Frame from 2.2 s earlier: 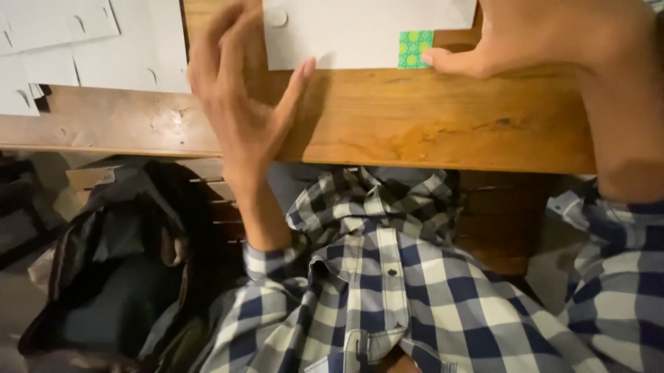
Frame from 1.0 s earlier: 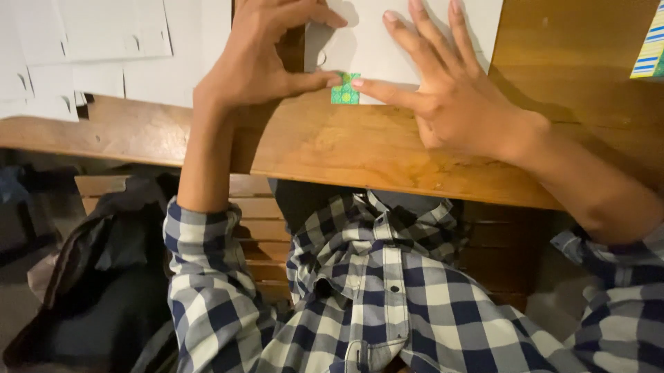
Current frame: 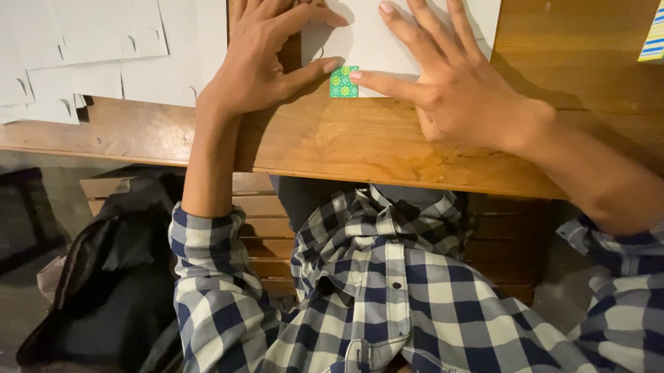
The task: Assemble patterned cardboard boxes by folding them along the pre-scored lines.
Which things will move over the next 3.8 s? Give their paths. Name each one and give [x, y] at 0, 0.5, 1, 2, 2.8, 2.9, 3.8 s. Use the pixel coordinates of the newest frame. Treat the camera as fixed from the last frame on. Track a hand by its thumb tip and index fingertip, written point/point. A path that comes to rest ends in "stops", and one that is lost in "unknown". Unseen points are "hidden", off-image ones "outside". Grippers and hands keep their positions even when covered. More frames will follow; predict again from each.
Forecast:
left hand: [342, 63]/[338, 23] [340, 85]/[343, 24] [343, 67]/[338, 24] [339, 59]/[338, 30] [346, 99]/[354, 47] [346, 102]/[352, 50] [317, 86]/[321, 72]
right hand: [427, 82]/[354, 71] [430, 85]/[355, 71] [427, 85]/[354, 70] [431, 86]/[355, 71] [431, 88]/[359, 73] [429, 87]/[357, 75] [487, 80]/[487, 72]

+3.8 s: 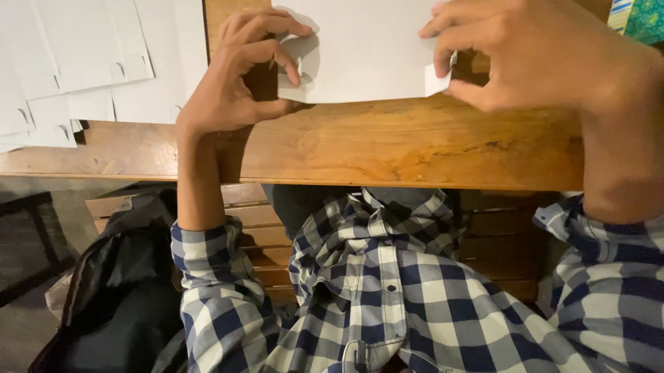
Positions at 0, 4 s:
white and green patterned cardboard box blank: [365, 47] [410, 40]
left hand: [291, 100]/[293, 86] [415, 70]/[416, 48]
right hand: [452, 82]/[452, 74] [437, 53]/[469, 51]

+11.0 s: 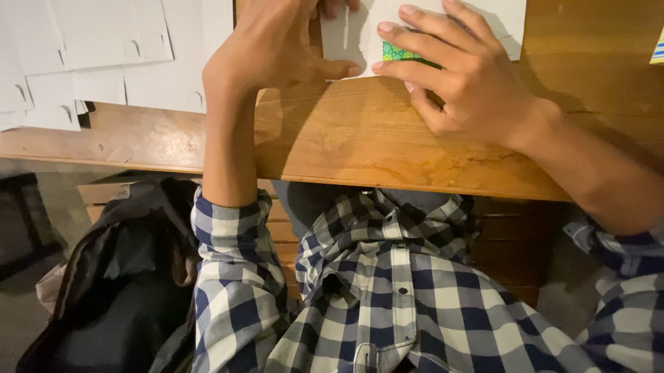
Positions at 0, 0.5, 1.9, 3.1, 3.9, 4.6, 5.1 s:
white and green patterned cardboard box blank: [418, 32] [419, 26] [423, 31] [408, 26] [402, 20] [403, 37] [398, 43]
left hand: [353, 68]/[341, 10] [378, 77]/[330, 49] [375, 98]/[380, 57] [440, 103]/outside [432, 108]/[451, 17] [436, 109]/[448, 40] [445, 70]/[444, 32]
right hand: [409, 67]/[380, 66] [466, 76]/[479, 13] [491, 25]/[493, 28] [483, 23]/[491, 25] [470, 59]/[443, 47] [462, 18]/[476, 9] [455, 33]/outside

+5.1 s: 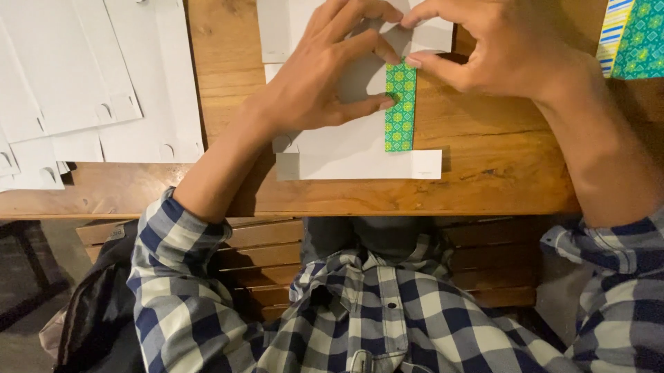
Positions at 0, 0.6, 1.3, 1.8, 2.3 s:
right hand: [410, 58]/[413, 26] [412, 95]/[421, 38] [405, 146]/[424, 49] [407, 77]/[428, 35] [408, 95]/[422, 28]

